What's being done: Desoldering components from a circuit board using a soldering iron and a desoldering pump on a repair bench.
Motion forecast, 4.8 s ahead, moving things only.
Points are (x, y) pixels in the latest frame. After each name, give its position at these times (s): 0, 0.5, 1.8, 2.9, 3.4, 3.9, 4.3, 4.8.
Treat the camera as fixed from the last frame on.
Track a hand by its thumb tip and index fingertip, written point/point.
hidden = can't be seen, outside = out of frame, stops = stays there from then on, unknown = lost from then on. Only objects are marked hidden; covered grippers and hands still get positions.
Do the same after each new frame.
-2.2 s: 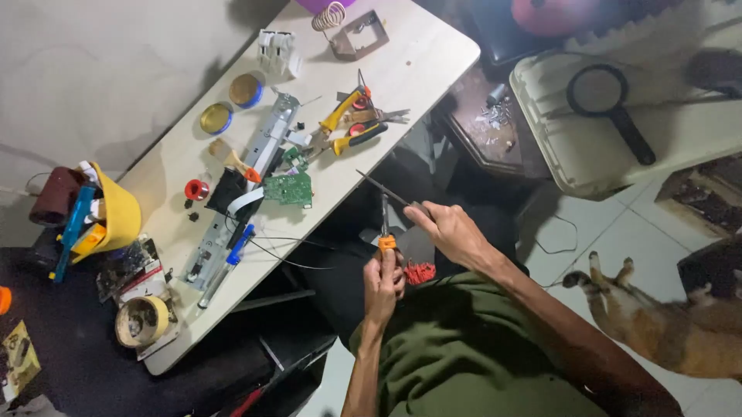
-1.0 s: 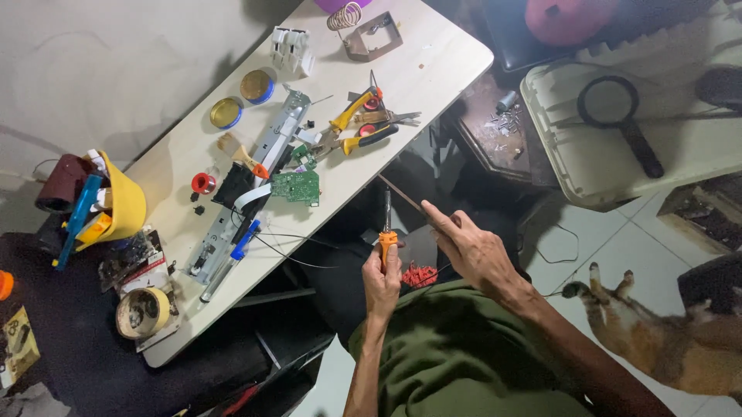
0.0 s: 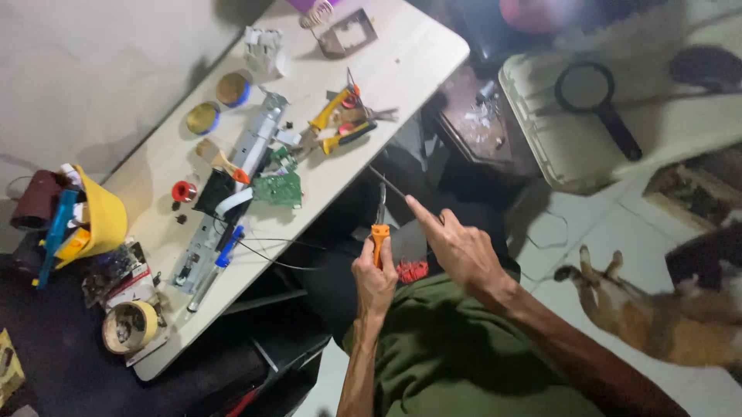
orange-handled soldering iron: (379, 232) (372, 234) (372, 239) (373, 231) (372, 238) (373, 239) (377, 242) (363, 240)
left hand: (386, 242)/(383, 243) (378, 244)/(379, 246) (380, 250)/(380, 247) (381, 244)/(380, 243) (378, 248)/(378, 251) (380, 251)/(381, 252) (383, 253)/(382, 251) (371, 252)/(376, 249)

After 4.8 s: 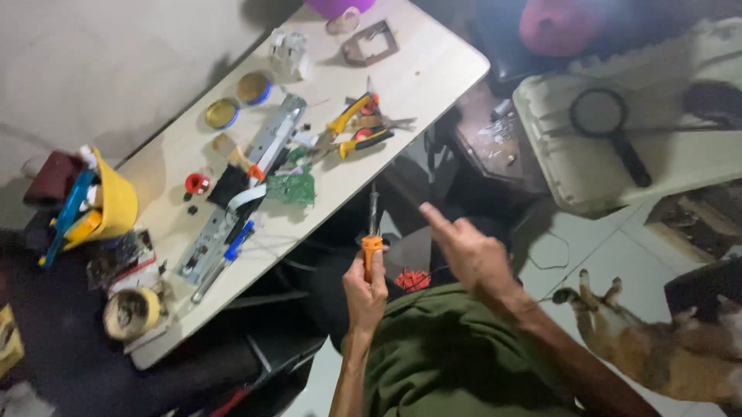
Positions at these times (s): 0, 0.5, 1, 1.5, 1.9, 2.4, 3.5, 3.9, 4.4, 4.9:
orange-handled soldering iron: (372, 243) (378, 242) (384, 242) (387, 246) (380, 246) (374, 245) (364, 242) (374, 241) (378, 239) (387, 249)
metal file with wooden handle: (425, 208) (422, 218) (418, 210) (421, 214) (416, 217) (427, 197) (432, 217) (420, 214) (415, 209) (419, 193)
left hand: (380, 255)/(384, 253) (385, 255)/(387, 248) (391, 254)/(390, 256) (390, 260)/(388, 261) (387, 257)/(387, 257) (382, 258)/(378, 250) (365, 250)/(385, 261) (375, 250)/(394, 259) (380, 247)/(395, 257) (388, 257)/(405, 269)
right hand: (435, 238)/(420, 206) (437, 244)/(419, 215) (433, 238)/(415, 208) (434, 243)/(414, 211) (434, 243)/(413, 214) (439, 224)/(425, 192) (439, 245)/(424, 217) (437, 238)/(417, 211) (432, 234)/(411, 206) (433, 220)/(414, 190)

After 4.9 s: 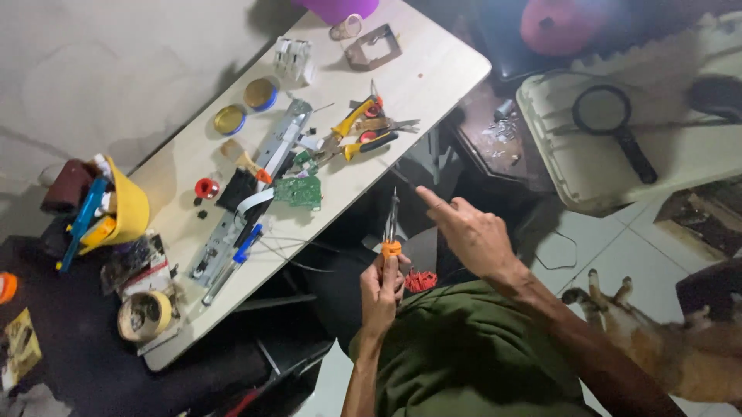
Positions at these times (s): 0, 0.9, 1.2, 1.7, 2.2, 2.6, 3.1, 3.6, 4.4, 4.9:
orange-handled soldering iron: (391, 248) (383, 244) (380, 244) (377, 246) (380, 244) (356, 232) (367, 230) (385, 239) (391, 240) (381, 241)
metal file with wooden handle: (422, 192) (410, 209) (405, 208) (430, 182) (444, 200) (445, 203) (447, 203) (452, 201) (455, 200) (459, 199)
left hand: (393, 256)/(410, 268) (383, 251)/(401, 261) (380, 254)/(395, 267) (376, 255)/(398, 259) (371, 252)/(401, 249) (361, 244)/(376, 230) (389, 228)/(388, 242) (386, 246)/(402, 250) (403, 245)/(412, 233) (399, 244)/(376, 238)
right hand: (436, 218)/(416, 189) (424, 233)/(407, 207) (419, 231)/(400, 205) (438, 208)/(423, 179) (453, 223)/(440, 194) (454, 224)/(443, 197) (451, 222)/(441, 194) (461, 218)/(449, 190) (463, 220)/(451, 191) (467, 218)/(455, 191)

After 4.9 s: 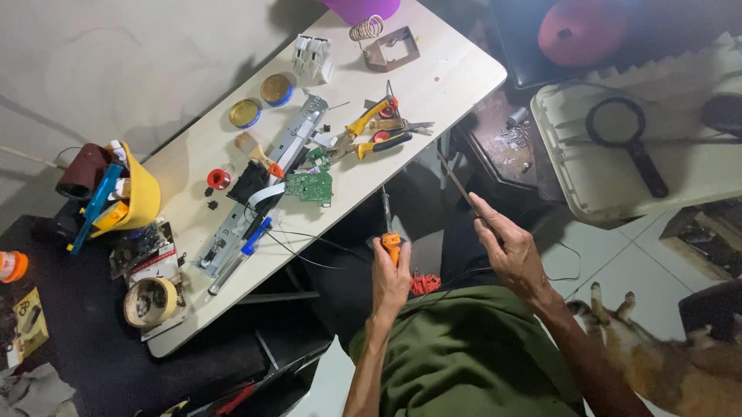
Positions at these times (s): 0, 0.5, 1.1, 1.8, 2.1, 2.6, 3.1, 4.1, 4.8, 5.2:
metal file with wooden handle: (472, 203) (477, 202) (450, 212) (457, 203) (443, 209) (437, 203) (438, 200) (429, 205) (432, 215) (433, 196)
left hand: (409, 245)/(386, 238) (412, 243)/(402, 238) (400, 241)/(411, 252) (402, 246)/(396, 242) (404, 246)/(398, 243) (404, 246)/(400, 252) (407, 251)/(404, 257) (398, 245)/(408, 259) (390, 244)/(403, 256) (399, 248)/(415, 260)
right hand: (480, 223)/(469, 194) (484, 220)/(474, 190) (464, 234)/(451, 207) (467, 225)/(454, 198) (455, 231)/(437, 205) (447, 228)/(433, 200) (447, 222)/(432, 196) (441, 227)/(424, 200) (447, 238)/(427, 212) (442, 217)/(427, 192)

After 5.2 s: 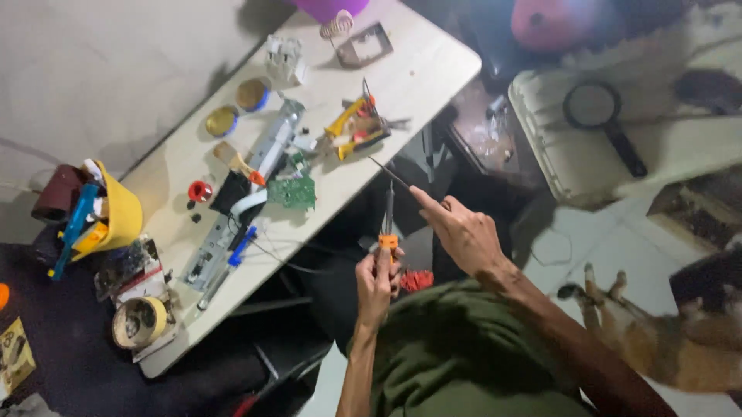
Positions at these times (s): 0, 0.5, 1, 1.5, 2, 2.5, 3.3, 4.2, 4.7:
metal file with wooden handle: (416, 192) (423, 208) (420, 209) (418, 207) (423, 205) (416, 209) (416, 210) stops
left hand: (387, 247)/(404, 258) (381, 240)/(400, 252) (372, 240)/(390, 253) (375, 240)/(396, 252) (368, 245)/(384, 255) (375, 246)/(383, 257) (378, 250)/(381, 259) (373, 251)/(380, 265) (377, 257)/(377, 264)
right hand: (427, 213)/(410, 189) (437, 229)/(418, 205) (434, 232)/(412, 208) (432, 231)/(414, 207) (437, 225)/(420, 203) (433, 228)/(412, 205) (432, 235)/(411, 209) (437, 230)/(420, 205) (435, 234)/(416, 211)

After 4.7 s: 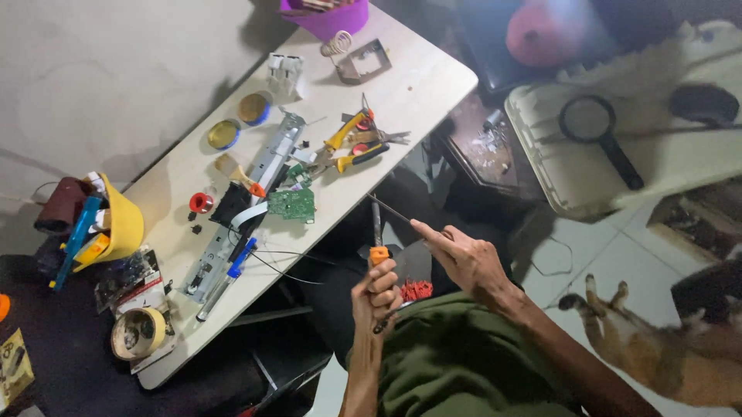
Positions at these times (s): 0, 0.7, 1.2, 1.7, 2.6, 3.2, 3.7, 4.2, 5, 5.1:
orange-handled soldering iron: (379, 254) (387, 262) (376, 258) (362, 256) (382, 253) (377, 256) (389, 260) (366, 233) (385, 214) (397, 206)
metal file with wooden handle: (416, 225) (398, 205) (421, 221) (428, 217) (421, 223) (434, 188) (429, 170) (410, 106) (381, 93) (381, 93)
left hand: (374, 268)/(373, 275) (380, 274)/(381, 287) (369, 272)/(370, 281) (355, 269)/(359, 281) (378, 257)/(397, 275) (374, 264)/(388, 282) (385, 265)/(398, 288) (367, 246)/(387, 237) (392, 228)/(392, 219) (404, 220)/(400, 208)
right hand: (431, 245)/(412, 222) (410, 225)/(395, 205) (434, 242)/(418, 216) (439, 239)/(422, 212) (435, 247)/(417, 217) (446, 213)/(435, 181) (437, 193)/(430, 163) (420, 118)/(421, 107) (421, 173)/(422, 177) (431, 218)/(425, 234)

